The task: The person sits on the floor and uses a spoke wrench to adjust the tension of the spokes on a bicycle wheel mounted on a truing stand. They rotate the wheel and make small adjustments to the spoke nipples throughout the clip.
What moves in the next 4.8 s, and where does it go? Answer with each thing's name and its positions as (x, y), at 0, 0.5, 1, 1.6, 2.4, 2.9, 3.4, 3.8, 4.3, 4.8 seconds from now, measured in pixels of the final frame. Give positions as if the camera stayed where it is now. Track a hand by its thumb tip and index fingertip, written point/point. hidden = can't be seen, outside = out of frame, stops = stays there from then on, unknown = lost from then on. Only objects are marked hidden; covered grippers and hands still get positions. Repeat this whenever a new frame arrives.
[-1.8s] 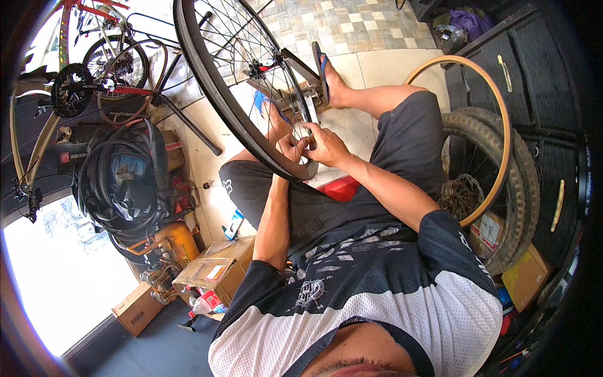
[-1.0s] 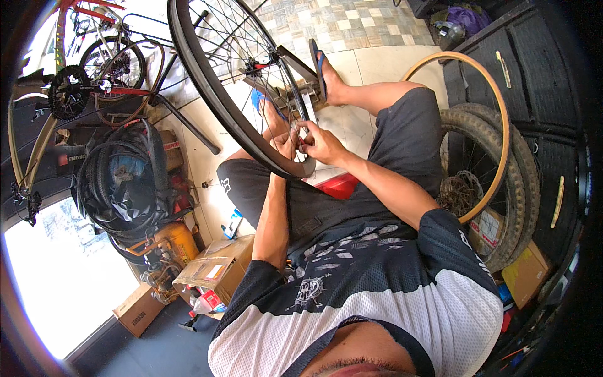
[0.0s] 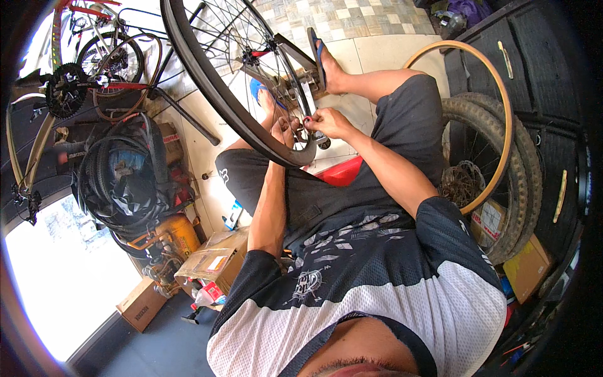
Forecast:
small red spoke wrench: (308, 122) (301, 128) (302, 127) (303, 127) (304, 126) (303, 128) (300, 132) (300, 132) (307, 115) (299, 134)
right hand: (306, 126)/(312, 125) (298, 133)/(305, 131) (303, 131)/(302, 128) (301, 131)/(304, 125) (304, 127)/(303, 123) (299, 134)/(303, 125) (303, 130)/(303, 121) (301, 127)/(304, 135) (309, 117)/(313, 117) (299, 136)/(306, 130)

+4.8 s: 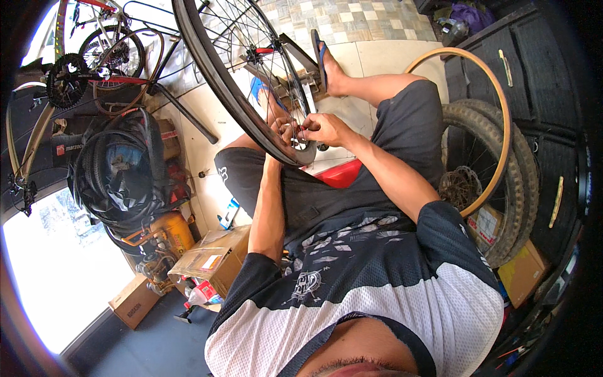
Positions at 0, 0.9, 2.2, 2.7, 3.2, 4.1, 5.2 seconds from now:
black spoked bicycle wheel: (247, 57) (246, 57) (246, 56) (246, 57) (247, 56) (249, 57) (235, 65)
small red spoke wrench: (301, 133) (302, 134) (305, 127) (299, 134) (308, 115) (304, 129) (296, 135)
left hand: (292, 121)/(293, 124) (294, 121)/(293, 124) (304, 123)/(296, 135) (280, 114)/(286, 118) (298, 119)/(299, 120) (297, 118)/(297, 118) (294, 124)/(291, 124)
right hand: (301, 135)/(308, 130) (305, 130)/(303, 123) (303, 135)/(302, 121) (302, 133)/(296, 126) (311, 116)/(315, 117) (304, 129)/(309, 129) (297, 140)/(300, 130)

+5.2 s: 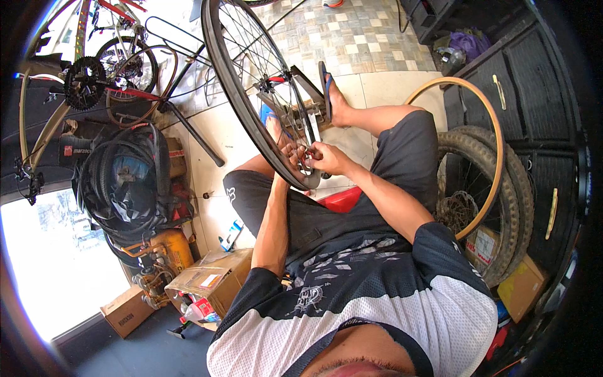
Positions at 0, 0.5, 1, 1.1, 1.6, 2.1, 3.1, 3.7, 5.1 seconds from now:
black spoked bicycle wheel: (261, 85) (273, 80) (276, 79) (274, 79) (274, 79) (276, 78) (272, 78) stops
right hand: (311, 160)/(315, 151) (319, 155)/(319, 148) (322, 153)/(323, 149) (321, 151)/(322, 149) (314, 154)/(322, 151) (322, 152)/(320, 148) (317, 150)/(319, 143) (315, 152)/(319, 145) (315, 155)/(320, 136)

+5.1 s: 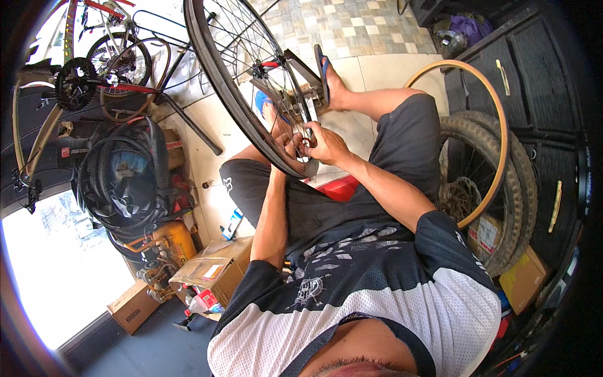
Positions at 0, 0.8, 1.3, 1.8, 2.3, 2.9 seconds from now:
right hand: (305, 147)/(309, 126) (307, 149)/(311, 136) (304, 145)/(305, 147) (309, 141)/(315, 142) (303, 150)/(309, 139) (310, 141)/(313, 134)

